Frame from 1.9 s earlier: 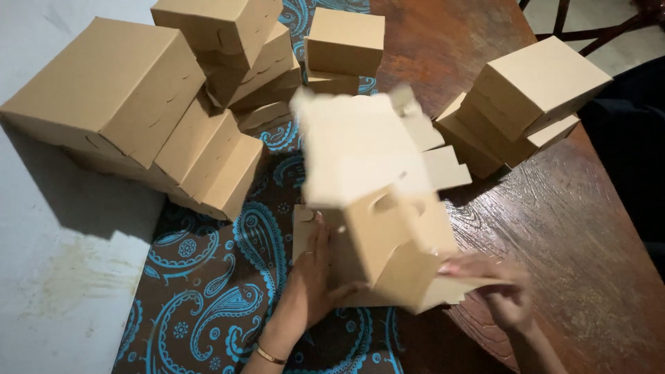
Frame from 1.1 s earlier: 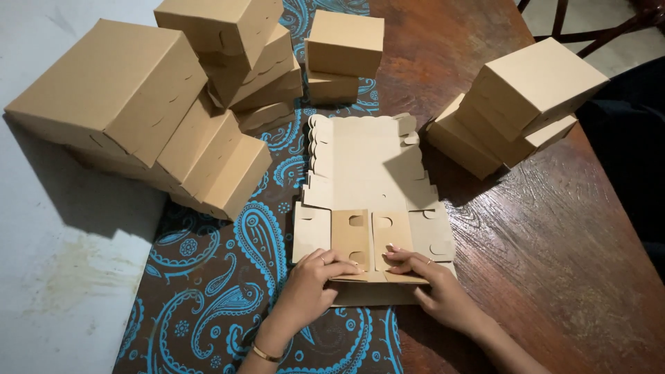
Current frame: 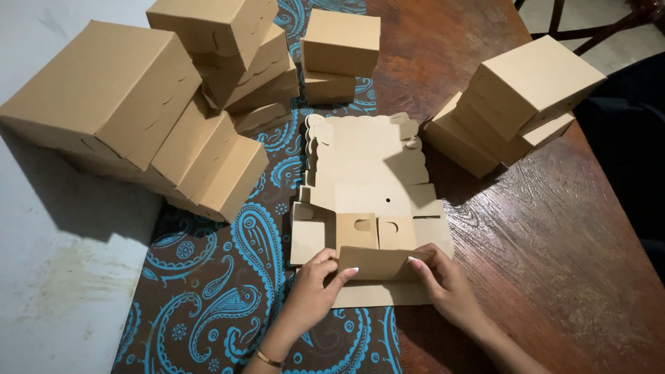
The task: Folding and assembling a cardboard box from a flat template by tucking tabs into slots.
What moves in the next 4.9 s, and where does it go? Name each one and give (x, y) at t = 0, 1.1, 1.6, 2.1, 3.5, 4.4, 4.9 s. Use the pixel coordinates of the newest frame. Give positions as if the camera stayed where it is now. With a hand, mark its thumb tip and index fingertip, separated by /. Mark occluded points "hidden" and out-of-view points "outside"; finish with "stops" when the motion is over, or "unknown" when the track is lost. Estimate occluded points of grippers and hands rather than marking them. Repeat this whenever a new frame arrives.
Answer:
brown cardboard box template: (372, 208) (373, 208) (369, 211) (367, 215) (368, 223) (375, 244) (373, 251)
left hand: (356, 269)/(348, 278) (332, 252)/(320, 226) (310, 244)/(314, 215) (338, 258)/(330, 217) (354, 278)/(342, 230) (366, 292)/(365, 248) (369, 289)/(368, 269)
right hand: (413, 261)/(409, 265) (427, 258)/(435, 233) (421, 271)/(427, 236) (421, 269)/(427, 240) (416, 266)/(406, 234) (418, 274)/(401, 247) (409, 272)/(397, 257)

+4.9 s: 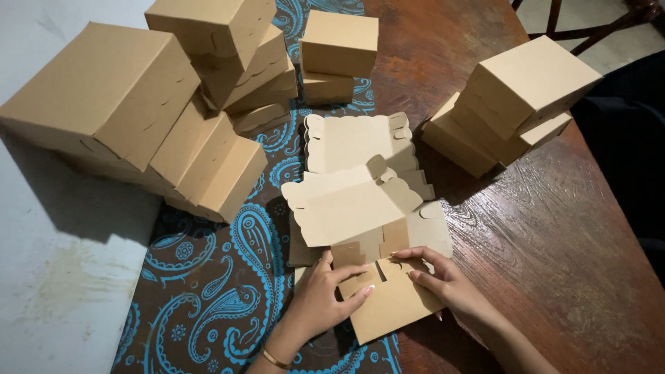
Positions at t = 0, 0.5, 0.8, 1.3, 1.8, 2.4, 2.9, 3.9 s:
brown cardboard box template: (372, 251) (375, 261) (379, 263) (378, 266) (379, 266) (388, 260) (390, 234) (376, 255)
left hand: (368, 290)/(367, 270) (384, 366)/(379, 257) (379, 372)/(379, 264) (354, 306)/(378, 273) (364, 298)/(390, 287) (367, 302)/(395, 293) (361, 278)/(350, 255) (357, 263)/(340, 245)
right hand: (408, 273)/(396, 257) (413, 270)/(392, 266) (414, 274)/(393, 266) (414, 270)/(399, 262) (413, 273)/(419, 233) (417, 270)/(414, 259) (417, 276)/(425, 244) (410, 257)/(401, 257)

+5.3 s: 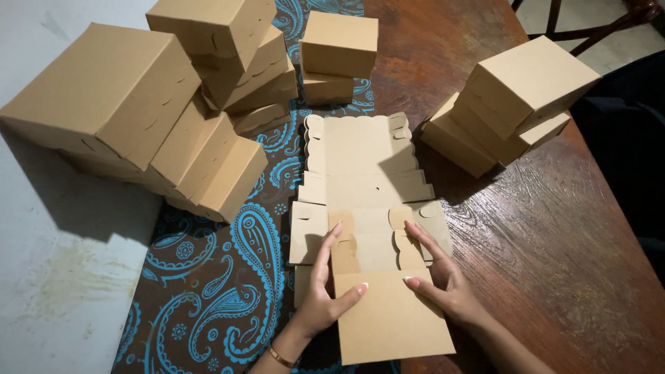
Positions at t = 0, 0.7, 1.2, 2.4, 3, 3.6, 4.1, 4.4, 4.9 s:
brown cardboard box template: (384, 286) (383, 291) (383, 289) (385, 291) (380, 289) (385, 289) (385, 275) (377, 203) (368, 192)
left hand: (365, 284)/(340, 226) (357, 273)/(347, 243) (361, 276)/(350, 239) (343, 258)/(344, 253) (340, 255)/(336, 228) (369, 280)/(361, 262) (367, 262)/(353, 229) (353, 185)/(328, 150) (358, 175)/(332, 131)
right hand: (407, 279)/(409, 226) (401, 272)/(411, 227) (403, 274)/(397, 239) (402, 271)/(410, 250) (400, 267)/(399, 248) (405, 265)/(403, 257) (399, 260)/(401, 214) (403, 191)/(410, 139) (398, 154)/(404, 130)

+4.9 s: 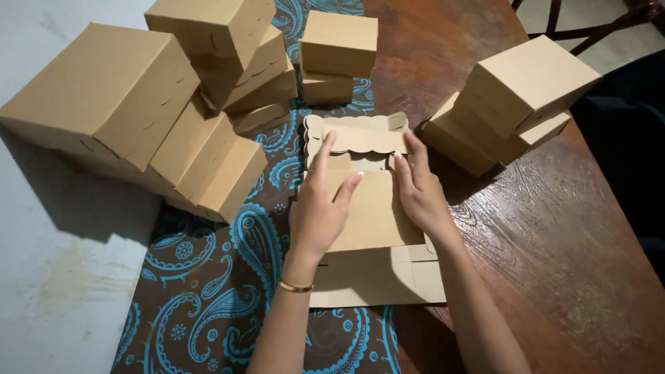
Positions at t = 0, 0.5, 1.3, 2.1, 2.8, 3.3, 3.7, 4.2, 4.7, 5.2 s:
brown cardboard box template: (368, 192) (372, 188) (365, 194) (381, 204) (367, 193) (366, 176) (385, 153) (374, 186) (370, 193) (368, 181)
left hand: (358, 176)/(332, 131) (347, 164)/(322, 150) (312, 160)/(322, 189) (359, 163)/(358, 151) (339, 153)/(325, 143) (345, 159)/(331, 154) (368, 187)/(349, 166) (351, 178)/(337, 163) (357, 177)/(329, 174) (339, 177)/(308, 143)
right hand: (398, 154)/(405, 130) (423, 154)/(413, 165) (412, 155)/(398, 176) (412, 153)/(406, 163) (378, 197)/(383, 193) (378, 202)/(384, 193) (390, 187)/(397, 178) (387, 168)/(402, 155) (390, 175)/(408, 164) (406, 169)/(412, 146)

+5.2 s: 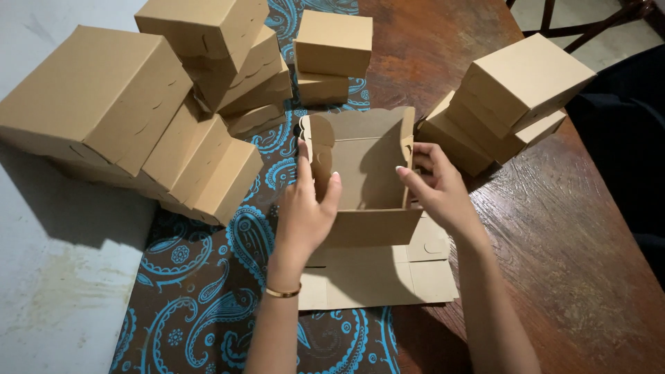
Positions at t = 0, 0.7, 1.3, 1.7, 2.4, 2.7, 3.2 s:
brown cardboard box template: (364, 182) (369, 218) (366, 240) (372, 240) (381, 245) stops
left hand: (334, 179)/(303, 144) (326, 163)/(309, 130) (335, 166)/(333, 167) (361, 172)/(358, 167) (380, 183)/(382, 165) (375, 184)/(374, 163) (380, 187)/(380, 166)
right hand: (401, 170)/(407, 146) (388, 177)/(409, 136) (381, 186)/(374, 169) (394, 181)/(400, 178) (404, 172)/(407, 173) (399, 175)/(402, 175) (401, 173)/(405, 179)

